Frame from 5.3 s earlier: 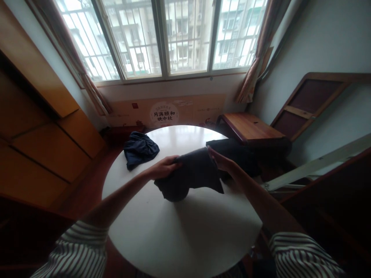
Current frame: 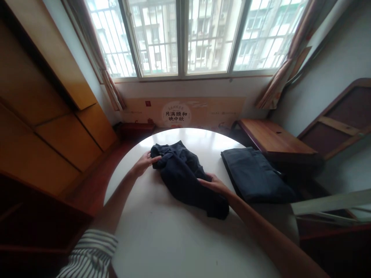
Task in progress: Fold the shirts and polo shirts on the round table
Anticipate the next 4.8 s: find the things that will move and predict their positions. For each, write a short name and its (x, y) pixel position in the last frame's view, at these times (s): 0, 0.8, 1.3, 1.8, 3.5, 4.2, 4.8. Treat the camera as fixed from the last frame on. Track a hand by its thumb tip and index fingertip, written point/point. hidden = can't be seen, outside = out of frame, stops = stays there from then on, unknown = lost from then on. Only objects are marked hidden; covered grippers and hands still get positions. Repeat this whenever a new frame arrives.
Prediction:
navy short-sleeved button shirt: (184, 176) (187, 192) (193, 188) (188, 162) (169, 194) (175, 182) (180, 186)
left hand: (157, 154)/(157, 152) (188, 196)/(196, 194) (176, 229)/(177, 208) (120, 131)/(125, 130) unknown
right hand: (197, 180)/(196, 180) (196, 190)/(195, 167) (208, 175)/(213, 182) unknown

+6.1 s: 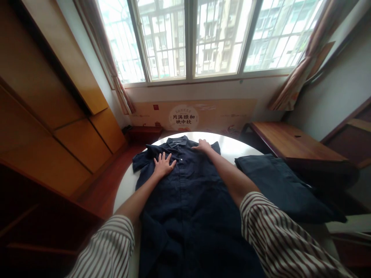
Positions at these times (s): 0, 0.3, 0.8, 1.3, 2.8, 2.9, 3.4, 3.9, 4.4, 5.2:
navy short-sleeved button shirt: (185, 201) (185, 200) (188, 197) (188, 201) (187, 194) (187, 193) (187, 193) (184, 195) (185, 199) (185, 198)
right hand: (194, 147)/(198, 143) (203, 142)/(202, 141) (213, 159)/(210, 155) outside/(234, 264) (194, 211)/(196, 213) (192, 214)/(195, 213) (191, 218)/(192, 211) (189, 225)/(190, 214) (181, 266)/(186, 261) (226, 149)/(229, 143)

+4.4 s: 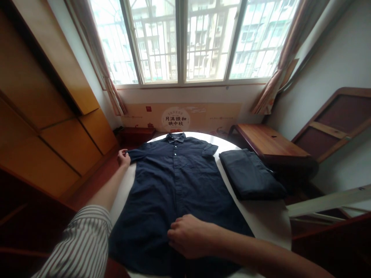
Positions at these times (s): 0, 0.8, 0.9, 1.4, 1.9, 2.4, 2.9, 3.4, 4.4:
left hand: (128, 154)/(128, 150) (133, 156)/(133, 154) (133, 156)/(133, 154) (134, 156)/(134, 154) (134, 154)/(130, 155) (132, 152)/(132, 148) (156, 152)/(157, 152) (150, 145)/(149, 145) (111, 258)/(121, 247)
right hand: (172, 239)/(177, 236) (212, 146)/(215, 141) (213, 141)/(214, 137) (189, 149)/(190, 150) (202, 142)/(204, 142) (165, 207)/(161, 190) (164, 252)/(156, 219) unknown

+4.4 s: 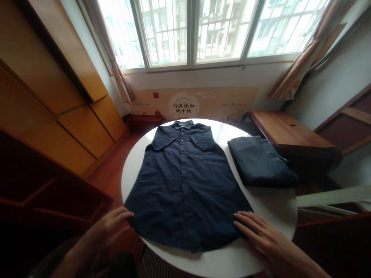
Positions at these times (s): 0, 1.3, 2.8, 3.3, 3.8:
navy short-sleeved button shirt: (183, 174) (183, 174) (184, 175) (183, 180) (185, 166)
left hand: (125, 224)/(133, 217) (128, 212)/(121, 212) (118, 220)/(125, 215) unknown
right hand: (249, 240)/(231, 225) (234, 227)/(230, 217) (269, 227)/(252, 225) (279, 238)/(266, 241) (270, 165)/(265, 162)

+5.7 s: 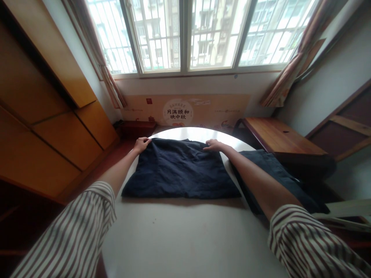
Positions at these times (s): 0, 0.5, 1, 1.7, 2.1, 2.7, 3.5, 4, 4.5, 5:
left hand: (151, 140)/(151, 141) (152, 139)/(151, 140) (170, 155)/(169, 147) (176, 158)/(179, 151) (187, 151)/(185, 146) (184, 198)/(184, 177) (178, 200)/(185, 189) (180, 187)/(183, 185) (177, 186)/(182, 179) (176, 184)/(180, 180)
right hand: (204, 149)/(206, 147) (211, 138)/(209, 138) (187, 153)/(190, 147) (171, 179)/(173, 166) (173, 193)/(172, 178) (194, 237)/(187, 209) (187, 195)/(180, 190) (195, 196)/(189, 187) (195, 198)/(188, 190) (195, 196)/(188, 187)

